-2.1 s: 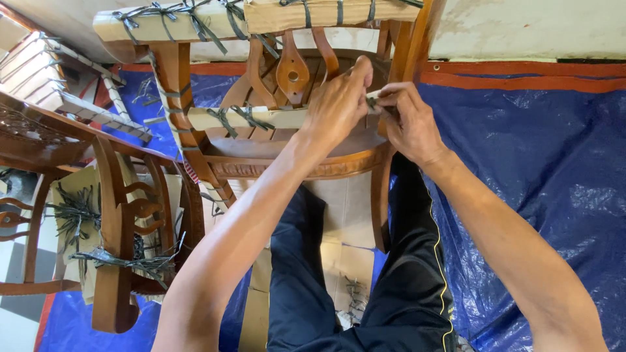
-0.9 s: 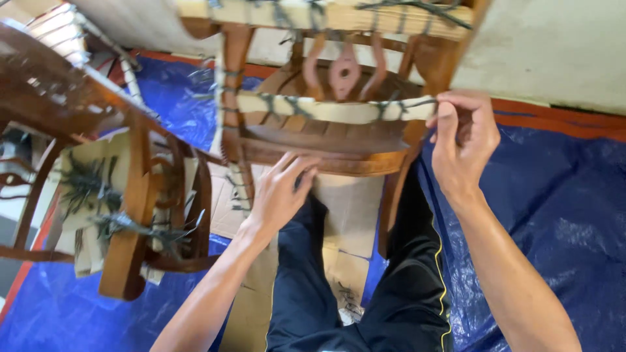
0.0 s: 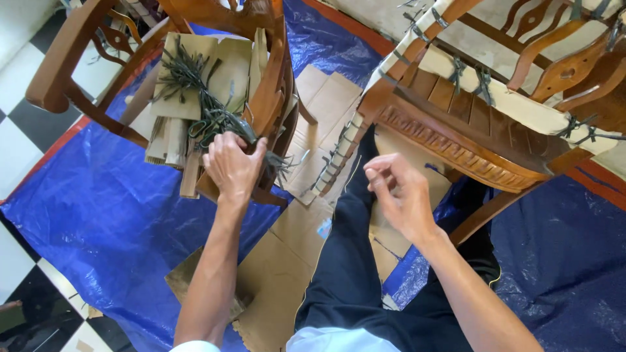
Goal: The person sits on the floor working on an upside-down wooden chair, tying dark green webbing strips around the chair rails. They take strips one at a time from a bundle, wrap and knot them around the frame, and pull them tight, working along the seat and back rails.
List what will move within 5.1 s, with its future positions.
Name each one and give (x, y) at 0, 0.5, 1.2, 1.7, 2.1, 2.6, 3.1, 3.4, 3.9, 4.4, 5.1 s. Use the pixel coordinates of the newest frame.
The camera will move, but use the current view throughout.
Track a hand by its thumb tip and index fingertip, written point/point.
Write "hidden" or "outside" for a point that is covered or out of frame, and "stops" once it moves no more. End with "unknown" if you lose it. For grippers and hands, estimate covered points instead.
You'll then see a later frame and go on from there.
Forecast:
bundle of dark green strips: (238, 132) (301, 139) (396, 187) (428, 217) (423, 216) (352, 165) (244, 125) (250, 133) stops
single dark green strip: hidden hidden hidden (500, 196) (506, 188) (615, 190) (497, 196) (501, 198) (494, 206) (501, 230) (586, 247)
left hand: (262, 141)/(242, 147) (306, 157)/(309, 153) (390, 200)/(392, 200) (415, 231)/(412, 228) (417, 230)/(415, 228) (342, 168)/(344, 166) (252, 122)/(242, 113) (281, 141)/(246, 126) (323, 166)/(314, 153) (476, 245)/(482, 242) (465, 234)/(464, 229)
right hand: (373, 171)/(372, 168) (374, 179)/(371, 177) (505, 182)/(490, 185) (512, 196)/(483, 194) (541, 186)/(517, 188) outside (563, 202)/(538, 204) (560, 203)/(536, 206) (539, 206)/(516, 205) (517, 220)/(497, 220) outside

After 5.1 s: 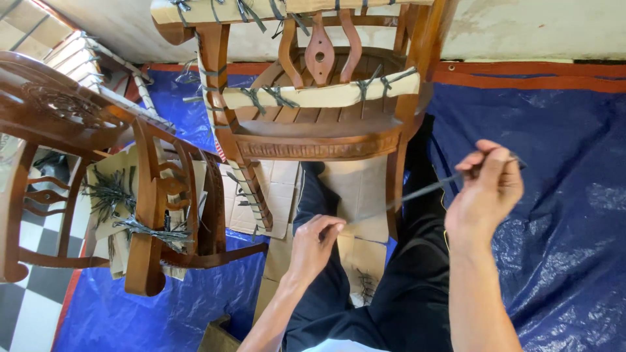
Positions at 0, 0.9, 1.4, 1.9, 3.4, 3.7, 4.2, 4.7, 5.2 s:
single dark green strip: (428, 189) (392, 139) (337, 141) (315, 142) (322, 145) (327, 142) (334, 152) (346, 200) (332, 213)
left hand: (340, 226)/(340, 221) (397, 75)/(404, 69) (336, 135)/(335, 128) (300, 123)/(294, 113) (299, 131)/(311, 88) (300, 134)/(312, 92) (318, 169)/(318, 128) (322, 197)/(318, 176) (318, 205)/(330, 200)
right hand: (500, 149)/(478, 149) (394, 114)/(392, 115) (340, 141)/(338, 144) (325, 157)/(322, 158) (328, 101)/(326, 104) (324, 94)/(322, 101) (337, 134)/(327, 126) (346, 173)/(336, 167) (331, 215)/(324, 221)

